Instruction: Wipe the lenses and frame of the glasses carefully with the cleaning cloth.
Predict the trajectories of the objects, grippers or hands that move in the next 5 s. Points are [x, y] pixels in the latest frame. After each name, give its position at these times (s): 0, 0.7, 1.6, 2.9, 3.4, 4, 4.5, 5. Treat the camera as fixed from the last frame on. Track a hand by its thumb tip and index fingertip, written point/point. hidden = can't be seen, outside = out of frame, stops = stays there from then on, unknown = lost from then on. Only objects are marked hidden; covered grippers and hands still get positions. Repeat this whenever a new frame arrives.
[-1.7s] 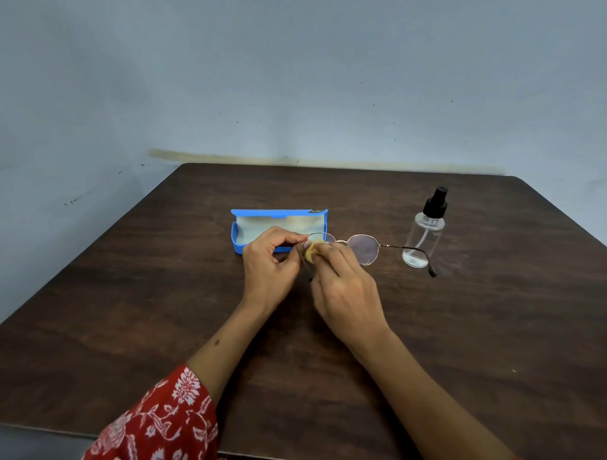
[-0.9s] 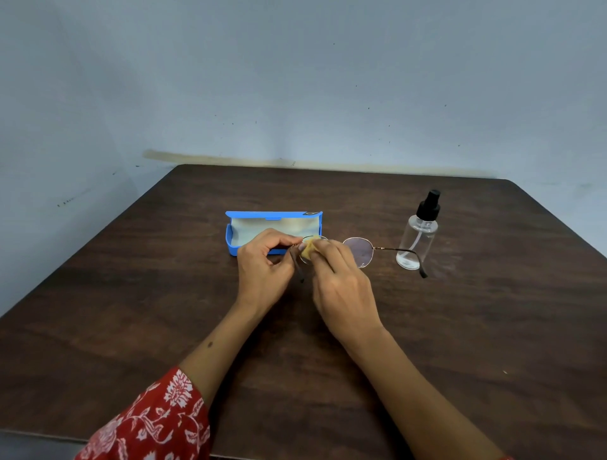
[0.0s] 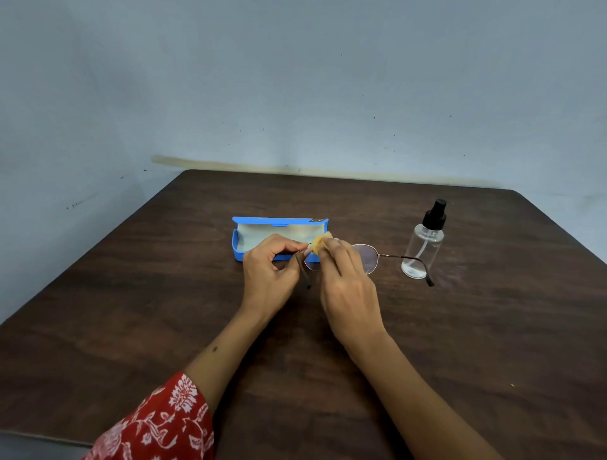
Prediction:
yellow cleaning cloth: [320, 244] [315, 258] [320, 243] [320, 247] [310, 259] [319, 244] [312, 258] [310, 260]
right hand: [332, 263]/[323, 247] [326, 274]/[318, 259] [329, 261]/[324, 249] [327, 264]/[321, 252] [321, 272]/[313, 261] [327, 263]/[322, 248] [320, 273]/[313, 263] [318, 278]/[312, 271]

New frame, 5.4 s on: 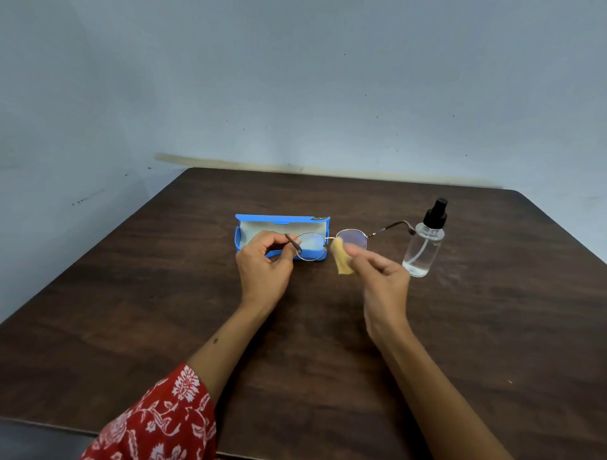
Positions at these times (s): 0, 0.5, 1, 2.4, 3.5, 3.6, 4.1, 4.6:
yellow cleaning cloth: [341, 257] [364, 250] [359, 240] [361, 240] [351, 246] [364, 245] [348, 247] [363, 247]
right hand: [346, 258]/[344, 246] [367, 255]/[368, 237] [364, 253]/[360, 236] [364, 265]/[360, 242] [353, 276]/[353, 247] [360, 276]/[363, 246] [351, 279]/[349, 248] [358, 283]/[361, 254]

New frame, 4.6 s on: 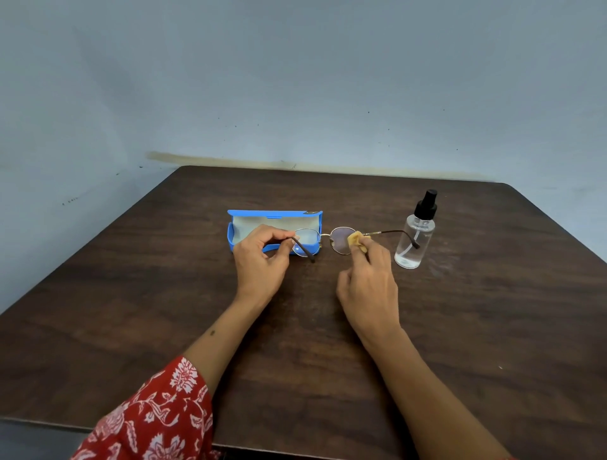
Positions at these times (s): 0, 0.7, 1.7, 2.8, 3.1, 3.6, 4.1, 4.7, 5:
yellow cleaning cloth: [356, 240] [357, 240] [359, 241] [360, 242] [359, 242] [345, 241] [358, 240] [344, 246] [342, 246]
right hand: [351, 276]/[353, 247] [350, 274]/[353, 246] [354, 273]/[356, 246] [354, 276]/[356, 249] [355, 275]/[357, 248] [346, 275]/[345, 245] [353, 274]/[354, 246] [343, 280]/[343, 250] [342, 281]/[341, 251]

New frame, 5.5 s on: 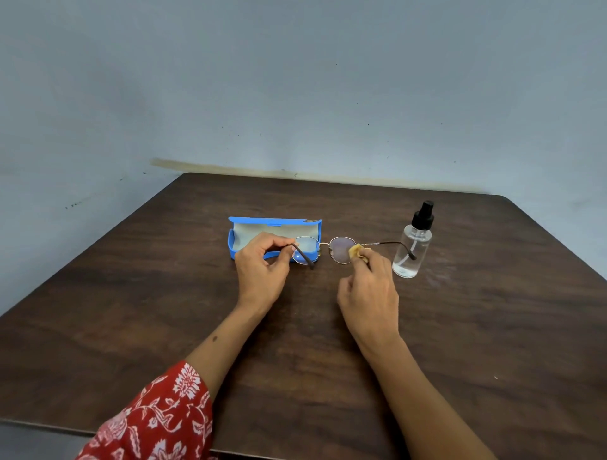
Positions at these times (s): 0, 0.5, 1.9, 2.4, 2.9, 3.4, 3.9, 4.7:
round metal-framed glasses: [324, 245] [327, 247] [325, 244] [324, 244] [327, 253] [335, 258] [337, 255] [346, 235]
yellow cleaning cloth: [357, 251] [343, 250] [352, 252] [343, 252] [372, 249] [364, 255] [363, 257] [342, 250]
left hand: [291, 245]/[292, 243] [294, 246]/[294, 248] [290, 245]/[291, 245] [289, 245]/[290, 244] [293, 243]/[294, 244] [296, 241]/[298, 236] [296, 240]/[304, 249] [309, 223]/[314, 230]
right hand: [350, 285]/[354, 257] [341, 283]/[340, 255] [349, 281]/[350, 256] [345, 283]/[343, 256] [368, 254]/[369, 248] [375, 247]/[369, 247] [386, 248]/[369, 253] [339, 256]/[342, 243]

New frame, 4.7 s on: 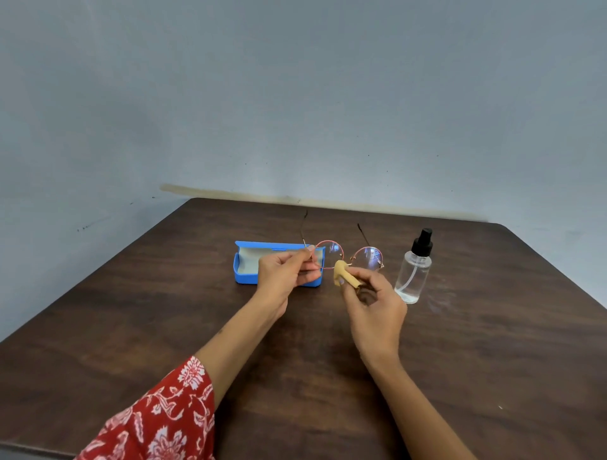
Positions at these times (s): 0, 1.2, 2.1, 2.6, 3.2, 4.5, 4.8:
round metal-framed glasses: [348, 259] [341, 259] stops
yellow cleaning cloth: [344, 274] [327, 246] [313, 253] [313, 258] [313, 247] [329, 241] [316, 255]
left hand: [313, 247]/[317, 254] [306, 254]/[312, 259] [299, 247]/[304, 252] stops
right hand: [341, 280]/[345, 267] [334, 263]/[331, 249] [325, 271]/[316, 251] [328, 275]/[316, 256] [327, 268]/[317, 248] [338, 271]/[333, 242] [330, 269]/[320, 253]

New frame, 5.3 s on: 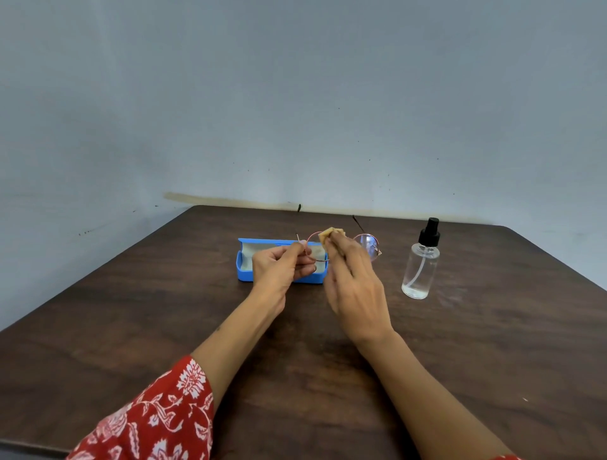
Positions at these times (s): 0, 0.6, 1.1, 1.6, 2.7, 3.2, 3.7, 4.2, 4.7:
round metal-framed glasses: [344, 249] [339, 250] [340, 247] [344, 252] [340, 250] [340, 250] [336, 248] [326, 242] [328, 243]
yellow cleaning cloth: [329, 234] [318, 249] [330, 236] [322, 237] [326, 236] [315, 243] [315, 250] [345, 237] [359, 232]
left hand: [304, 241]/[310, 249] [300, 240]/[306, 247] [301, 239]/[307, 247] [304, 242]/[310, 248] [302, 242]/[307, 251] [302, 242]/[307, 247] [297, 241]/[303, 248] [288, 236]/[295, 243] [290, 239]/[296, 243]
right hand: [337, 260]/[332, 238] [334, 264]/[323, 247] [338, 267]/[333, 238] [334, 270]/[325, 239] [336, 265]/[328, 239] [324, 266]/[315, 245] [330, 265]/[319, 248] [356, 261]/[348, 235] [358, 267]/[361, 231]

